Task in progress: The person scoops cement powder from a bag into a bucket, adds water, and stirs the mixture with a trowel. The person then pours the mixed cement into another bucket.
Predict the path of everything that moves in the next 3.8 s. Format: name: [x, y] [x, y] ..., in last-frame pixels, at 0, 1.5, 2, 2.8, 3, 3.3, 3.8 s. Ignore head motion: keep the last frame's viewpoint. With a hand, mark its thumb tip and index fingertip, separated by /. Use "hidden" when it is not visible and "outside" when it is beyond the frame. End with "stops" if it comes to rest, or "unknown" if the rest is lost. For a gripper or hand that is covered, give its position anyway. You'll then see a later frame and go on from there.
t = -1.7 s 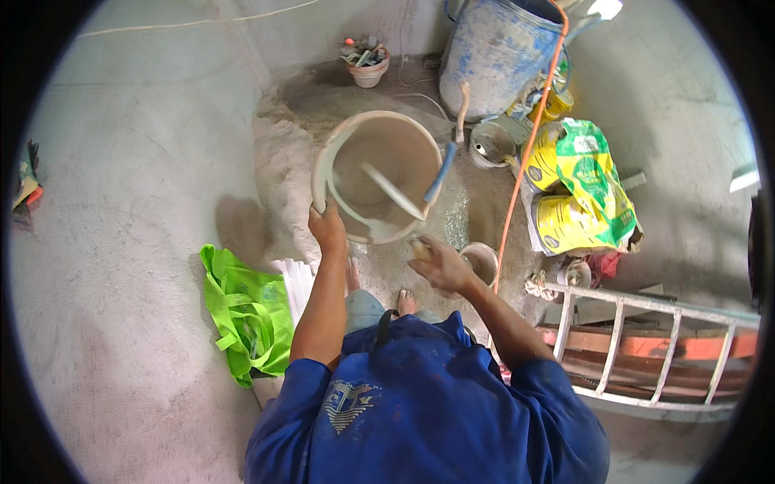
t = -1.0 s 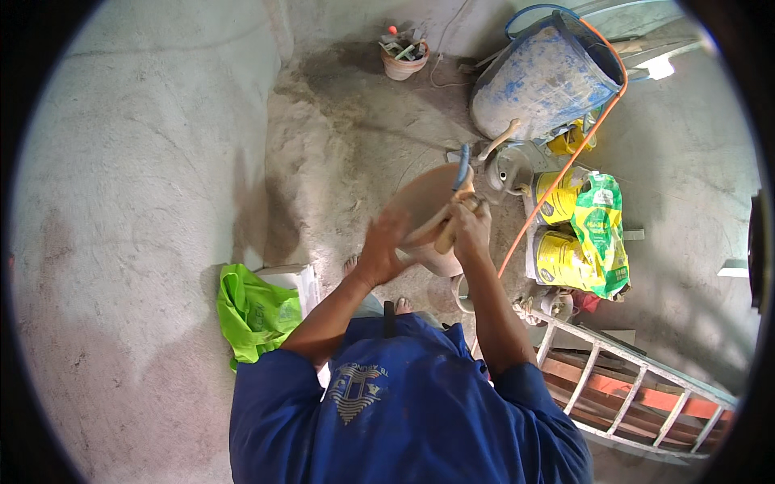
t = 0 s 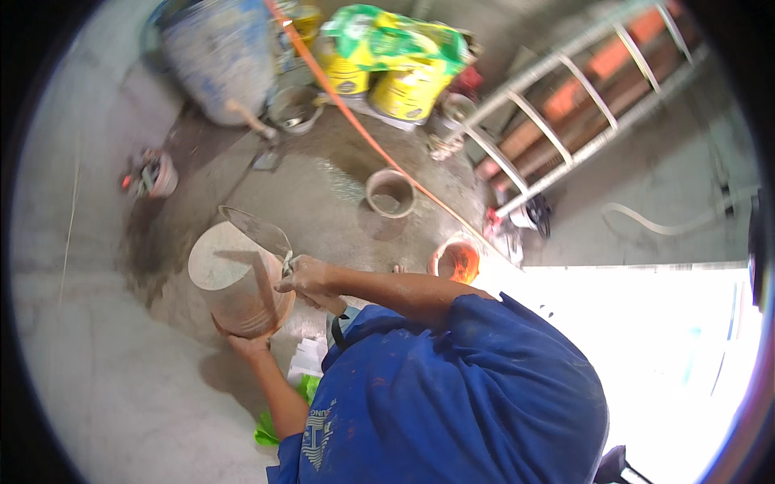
orange cement-coated bucket with blue handle grip: [242, 281] [556, 331] [583, 334] [622, 321] [624, 323] [613, 325] [618, 315]
metal trowel with wooden handle: [266, 242] [575, 372] [591, 381] [636, 345] [644, 336] [648, 330] [636, 337]
left hand: [217, 319]/[223, 303] [551, 306]/[542, 300] [583, 318]/[581, 314] [617, 321]/[615, 316] [624, 314]/[617, 316] [617, 312]/[603, 319] [615, 310]/[611, 308]
right hand: [282, 290]/[296, 295] [570, 360]/[563, 357] [587, 370]/[582, 373] [627, 351]/[630, 352] [634, 348]/[638, 347] [639, 347]/[643, 343] [634, 355]/[632, 351]

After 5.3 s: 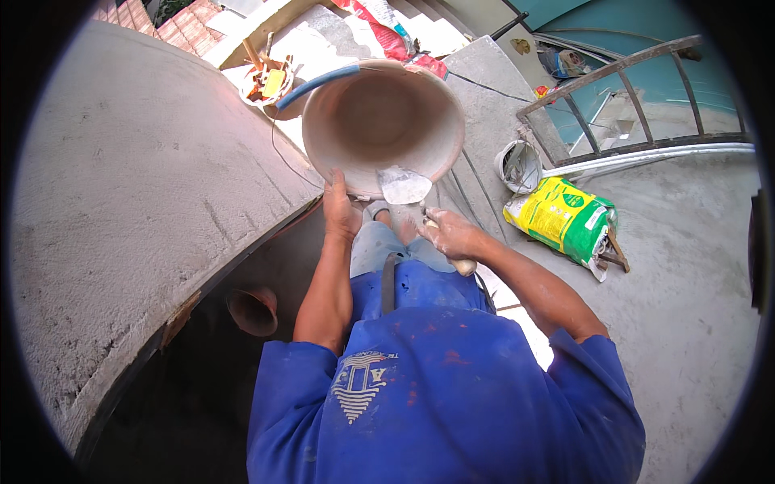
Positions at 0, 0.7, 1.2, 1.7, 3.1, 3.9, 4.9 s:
orange cement-coated bucket with blue handle grip: [383, 131] [362, 106] [382, 115] [395, 151] [304, 337] [271, 366] [256, 442]
metal trowel with wooden handle: [409, 194] [396, 165] [375, 158] [417, 178] [336, 318] [209, 352] [226, 445]
left hand: [340, 167]/[350, 159] [315, 148]/[322, 138] [329, 155]/[332, 146] [349, 192]/[347, 181] [308, 365]/[298, 357] [291, 391]/[289, 388] [244, 434]/[234, 428]
right hand: [414, 231]/[417, 225] [392, 208]/[401, 192] [383, 203]/[397, 194] [446, 209]/[450, 206] [355, 303]/[353, 292] [245, 357]/[241, 346] [240, 450]/[240, 446]

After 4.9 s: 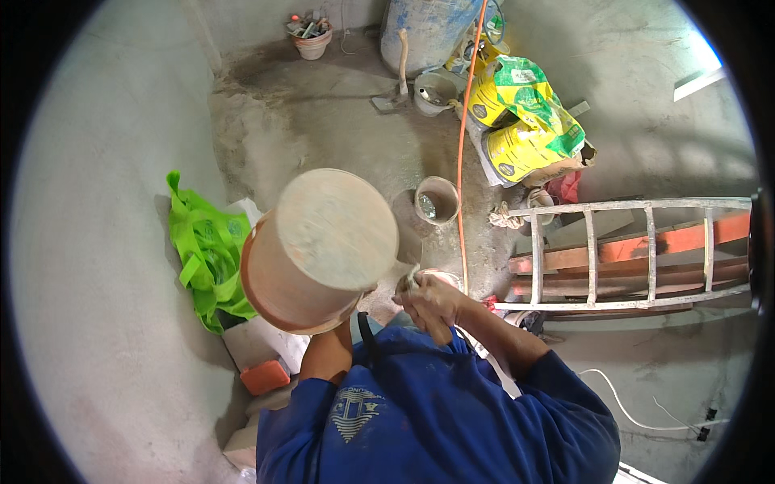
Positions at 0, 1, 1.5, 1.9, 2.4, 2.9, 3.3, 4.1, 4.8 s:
orange cement-coated bucket with blue handle grip: [320, 249] [310, 92] [327, 49] [361, 2] outside outside outside outside outside
metal trowel with wooden handle: [409, 257] [464, 124] [539, 132] [552, 134] [548, 118] hidden hidden hidden [546, 117]
left hand: [355, 247]/[380, 241] [285, 110]/[282, 110] [295, 53]/[296, 56] outside outside outside outside outside outside
right hand: [397, 297]/[401, 298] [440, 125]/[440, 133] [513, 132]/[522, 140] [550, 147]/[552, 149] [552, 120]/[558, 123] outside outside outside outside

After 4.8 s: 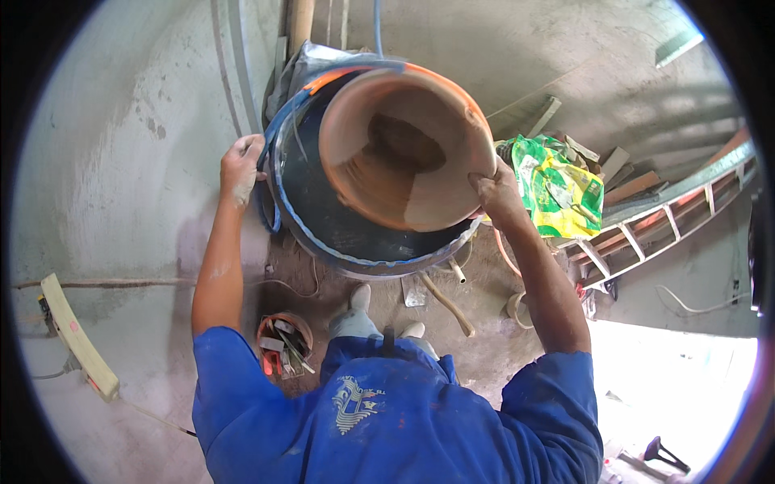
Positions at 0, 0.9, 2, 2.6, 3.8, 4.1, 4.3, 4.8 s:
orange cement-coated bucket with blue handle grip: [407, 148] [561, 322] [535, 323] [512, 335] [551, 341] [537, 337] [548, 338] [539, 335]
left hand: [262, 136]/[263, 136] [420, 229]/[423, 198] [408, 224]/[405, 191] [419, 234]/[422, 197] [533, 325]/[537, 311] [522, 315]/[527, 301] [533, 316]/[540, 303] [536, 301]/[542, 289]
right hand: [473, 178]/[468, 157] [539, 348]/[533, 345] [519, 352]/[516, 350] [507, 363]/[505, 359] [504, 335]/[504, 328] [495, 350]/[495, 346] [503, 341]/[503, 343] [500, 375]/[508, 357]

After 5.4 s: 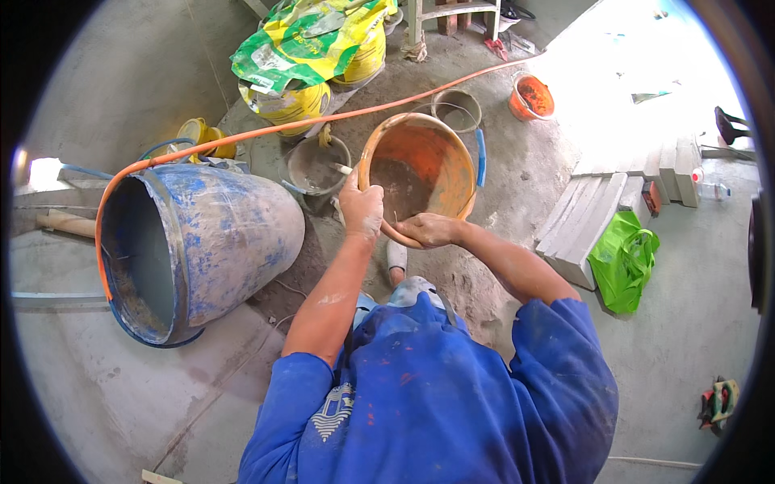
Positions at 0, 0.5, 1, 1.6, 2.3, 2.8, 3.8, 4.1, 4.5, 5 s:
orange cement-coated bucket with blue handle grip: [417, 179] [420, 188] [405, 194] [422, 195] [431, 189] [449, 176] [337, 173] [335, 169] [345, 172] [512, 190]
short hoe with wooden handle: [345, 215] [345, 215] [345, 215] [345, 215] [345, 215] [345, 215] [342, 225] [329, 218] [340, 219] [404, 183]
left hand: [380, 191]/[370, 161] [372, 168]/[377, 146] [366, 171]/[373, 149] [375, 185]/[375, 158] [383, 188]/[379, 161] [398, 178]/[384, 170] [386, 257]/[367, 244] [381, 255]/[361, 242] [380, 256]/[367, 249] [418, 221]/[409, 217]
right hand: [402, 236]/[389, 230] [445, 177]/[438, 160] [446, 215]/[443, 195] [413, 195]/[408, 182] [403, 229]/[399, 225] [462, 233]/[457, 229] [332, 188]/[333, 182] [312, 185]/[313, 178] [334, 183]/[341, 175] [497, 184]/[505, 184]

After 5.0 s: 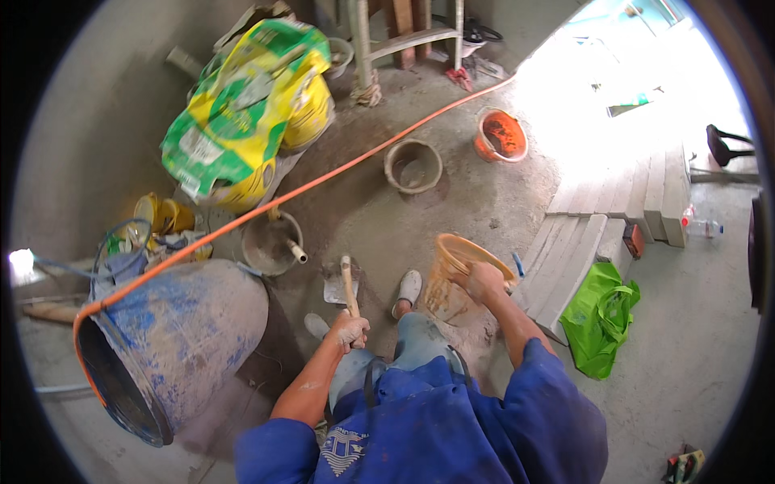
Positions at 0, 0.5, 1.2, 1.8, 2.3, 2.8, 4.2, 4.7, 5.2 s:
orange cement-coated bucket with blue handle grip: [470, 281] [513, 321] [508, 206] [353, 129] [222, 215] [214, 248] [205, 240] [211, 230] [221, 199]
metal trowel with wooden handle: [257, 88] [257, 88] [257, 88] [257, 88] [263, 85] [278, 107] [262, 0] [278, 77] [292, 37]
short hoe with wooden handle: [349, 288] [472, 145] [400, 68] [392, 65] stops
empty green and yellow cement sack: [242, 106] [242, 106] [242, 106] [242, 106] [242, 106] [248, 107] [227, 32] [205, 11] [205, 11]
left hand: [367, 323]/[359, 317] [452, 172]/[447, 170] [425, 74]/[422, 80] [321, 154]/[320, 158] [220, 268]/[210, 263] [225, 282]/[217, 290] [221, 269]/[215, 287] [227, 255]/[223, 272] [233, 234]/[224, 250]
right hand: [451, 278]/[463, 272] [525, 311]/[532, 316] [524, 226]/[529, 234] [397, 154]/[391, 150] [276, 54]/[279, 47] [299, 82]/[296, 79] outside [305, 33]/[298, 37] [318, 29]/[320, 27]

